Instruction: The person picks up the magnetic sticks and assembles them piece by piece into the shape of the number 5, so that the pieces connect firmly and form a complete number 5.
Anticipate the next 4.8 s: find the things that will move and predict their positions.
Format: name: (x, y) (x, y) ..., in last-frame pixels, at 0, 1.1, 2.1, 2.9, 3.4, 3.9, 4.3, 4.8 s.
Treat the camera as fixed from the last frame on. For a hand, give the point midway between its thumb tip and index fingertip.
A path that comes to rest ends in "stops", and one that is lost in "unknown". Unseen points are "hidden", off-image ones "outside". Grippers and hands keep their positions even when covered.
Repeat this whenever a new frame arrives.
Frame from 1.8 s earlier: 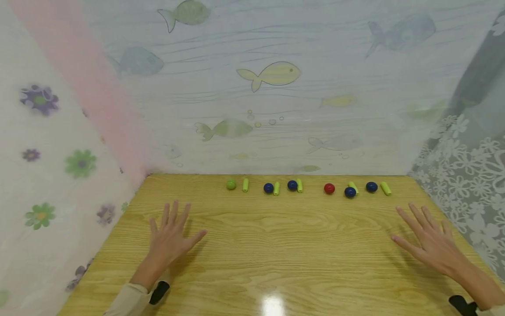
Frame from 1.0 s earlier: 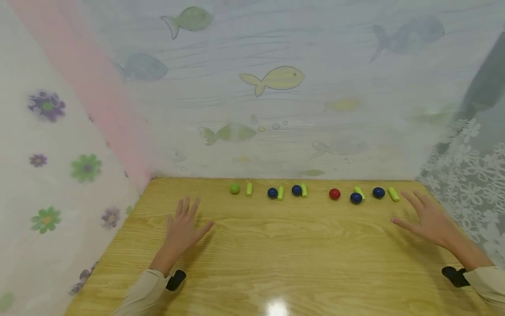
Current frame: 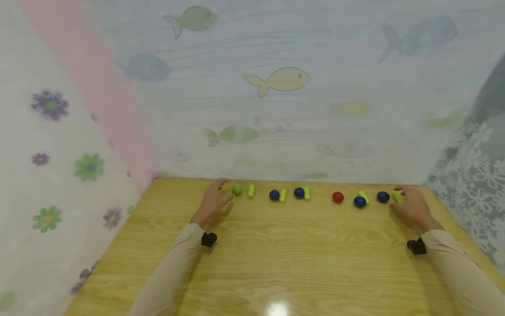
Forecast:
blue magnetic ball: (383, 197) (381, 197) (332, 239) (330, 236) stops
lime green magnetic stick: (251, 190) (252, 191) (253, 198) (280, 225) (306, 235) (315, 236) stops
left hand: (229, 187) (253, 192) (249, 202) (278, 225) (304, 235) (311, 234) (308, 232) (286, 214)
right hand: (389, 196) (374, 197) (328, 239) (325, 235) stops

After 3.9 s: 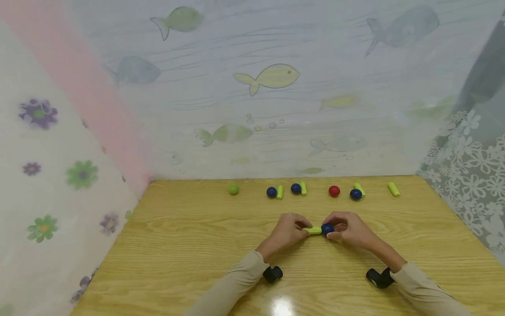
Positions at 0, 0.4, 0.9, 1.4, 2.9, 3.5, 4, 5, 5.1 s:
green magnetic ball: (234, 190) (234, 190) (234, 190) (234, 190) (237, 192) (250, 208) (270, 222) (296, 229) (296, 229)
left hand: (309, 230) (306, 227) (283, 211) (263, 197) (238, 192) (252, 207) (271, 221) (297, 228) (297, 228)

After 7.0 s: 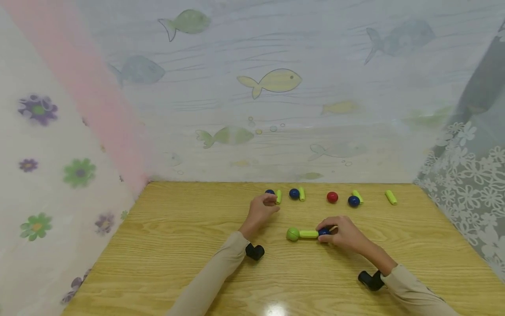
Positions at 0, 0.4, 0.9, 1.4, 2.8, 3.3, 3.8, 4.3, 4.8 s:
lime green magnetic stick: (279, 196) (279, 194) (280, 199) (272, 210) (291, 249) stops
blue magnetic ball: (270, 193) (267, 185) (242, 215) (242, 215) (242, 215) (242, 215) (242, 215) (229, 205) (239, 200)
left hand: (276, 203) (277, 194) (279, 195) (273, 206) (287, 243) (287, 244) (240, 216) (234, 201) (247, 195)

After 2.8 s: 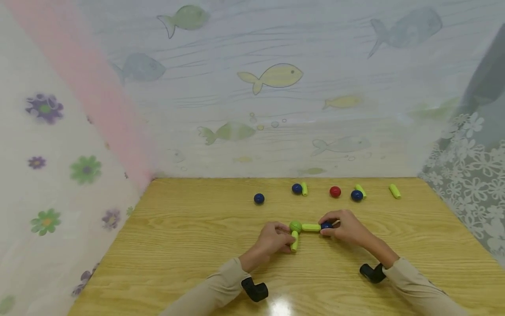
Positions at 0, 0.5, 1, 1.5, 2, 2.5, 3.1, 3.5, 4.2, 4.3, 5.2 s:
blue magnetic ball: (259, 198) (259, 198) (259, 198) (236, 193) (246, 187) (254, 200) (268, 237) (280, 255) (292, 257) stops
left hand: (291, 235) (290, 236) (244, 208) (237, 193) (251, 187) (257, 200) (271, 235) (281, 252) (293, 254) (292, 251) (290, 204)

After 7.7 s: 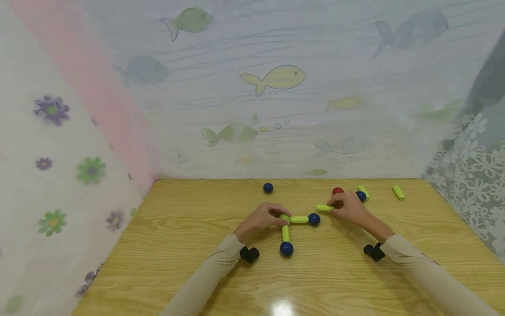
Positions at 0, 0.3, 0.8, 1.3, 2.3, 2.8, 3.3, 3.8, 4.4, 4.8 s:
lime green magnetic stick: (324, 208) (329, 219) (314, 245) (300, 249) (298, 248) stops
blue magnetic ball: (268, 188) (268, 188) (268, 188) (268, 188) (228, 223) (257, 214) (287, 212) (288, 197) (310, 191) (322, 197)
left hand: (288, 219) (288, 218) (288, 217) (287, 217) (238, 222) (263, 215) (289, 211) (289, 196) (283, 212) (286, 218)
right hand: (326, 209) (329, 221) (314, 245) (300, 250) (298, 248) (303, 229) (305, 213) (315, 220) (320, 196) (316, 197)

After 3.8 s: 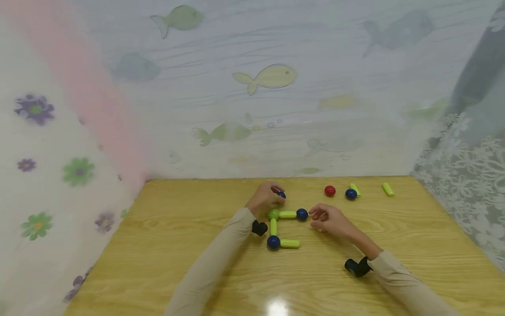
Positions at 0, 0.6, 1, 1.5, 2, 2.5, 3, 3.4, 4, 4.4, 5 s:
blue magnetic ball: (281, 196) (303, 190) (314, 195) (318, 235) (306, 243) stops
lime green magnetic stick: (355, 189) (355, 189) (355, 189) (355, 189) (355, 189) (355, 189) (355, 189) (355, 189) (355, 188) (362, 194) (359, 207)
left hand: (282, 196) (276, 211) (279, 217) stops
right hand: (307, 218) (312, 194) (308, 196) (311, 235) (291, 246) (295, 242) (305, 234) (343, 201) (353, 186) (358, 191) (358, 203)

